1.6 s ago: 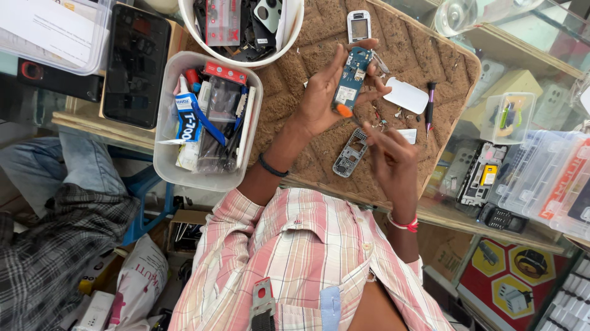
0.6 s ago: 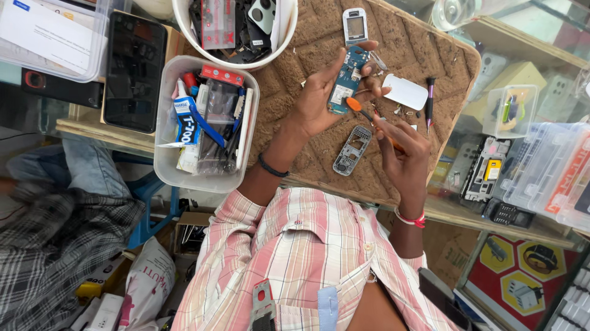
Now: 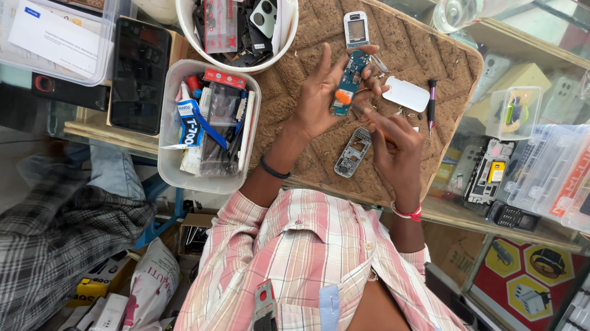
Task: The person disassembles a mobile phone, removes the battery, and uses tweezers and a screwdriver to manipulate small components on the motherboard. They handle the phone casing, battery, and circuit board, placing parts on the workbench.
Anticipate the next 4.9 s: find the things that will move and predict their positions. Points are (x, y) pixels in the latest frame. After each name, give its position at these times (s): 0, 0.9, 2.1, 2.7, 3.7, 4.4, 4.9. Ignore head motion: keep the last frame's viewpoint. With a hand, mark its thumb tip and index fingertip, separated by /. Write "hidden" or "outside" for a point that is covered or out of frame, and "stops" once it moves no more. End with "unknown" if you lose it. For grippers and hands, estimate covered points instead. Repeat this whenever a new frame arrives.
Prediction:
blue phone circuit board: (349, 83) (348, 82) (489, 126) (546, 83) (565, 17) outside (551, 4)
orange cleaning brush: (368, 117) (406, 106) hidden hidden hidden hidden hidden
left hand: (320, 48)/(374, 50) (334, 53)/(374, 47) (499, 160)/outside (572, 85)/outside outside outside outside
right hand: (372, 127)/(367, 107) (408, 116)/(413, 104) (457, 127)/(494, 116) (571, 39)/(566, 45) (575, 9)/(555, 8) (525, 12)/outside (523, 20)/(561, 4)

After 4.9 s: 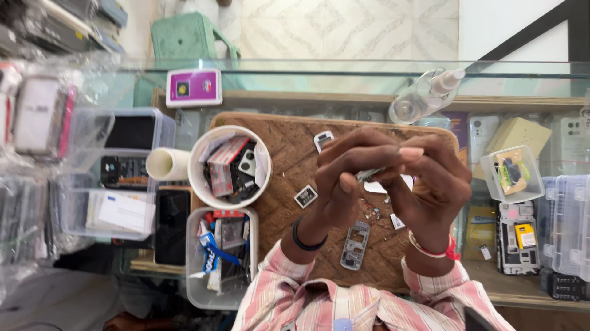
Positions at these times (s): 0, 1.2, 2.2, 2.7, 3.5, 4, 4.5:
blue phone circuit board: (371, 173) (337, 143) (327, 148) (321, 150) (309, 187) (306, 188) (312, 191)
left hand: (337, 181)/(398, 156) (302, 99)/(354, 97) (274, 118)/(322, 73) (265, 145)/(312, 104) (255, 202)/(314, 177) (249, 193)/(321, 188) (258, 204)/(330, 187)
right hand: (381, 167)/(397, 156) (364, 160)/(375, 151) (358, 186)/(374, 169) (355, 168)/(368, 162) (347, 191)/(362, 187) (344, 196)/(358, 197) (350, 184)/(365, 185)

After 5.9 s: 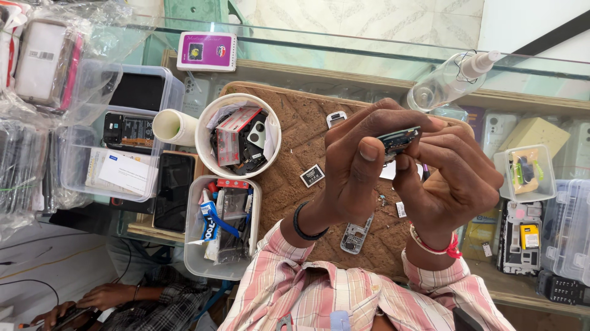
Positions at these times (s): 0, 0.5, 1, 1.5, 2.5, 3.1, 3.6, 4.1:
blue phone circuit board: (396, 143) (390, 144) (378, 144) (385, 142) (379, 137) (376, 127) (363, 119) (360, 125)
left hand: (369, 144)/(427, 125) (357, 136)/(419, 125) (341, 127)/(409, 127) (351, 128)/(417, 124) (348, 118)/(409, 118) (337, 102)/(401, 107) (308, 104)/(368, 87) (290, 108)/(354, 94)
right hand: (400, 147)/(411, 143) (397, 149)/(407, 146) (391, 159)/(405, 143) (393, 150)/(407, 139) (391, 146)/(398, 138) (390, 142)/(396, 135) (395, 139)/(395, 122) (397, 165)/(399, 123)

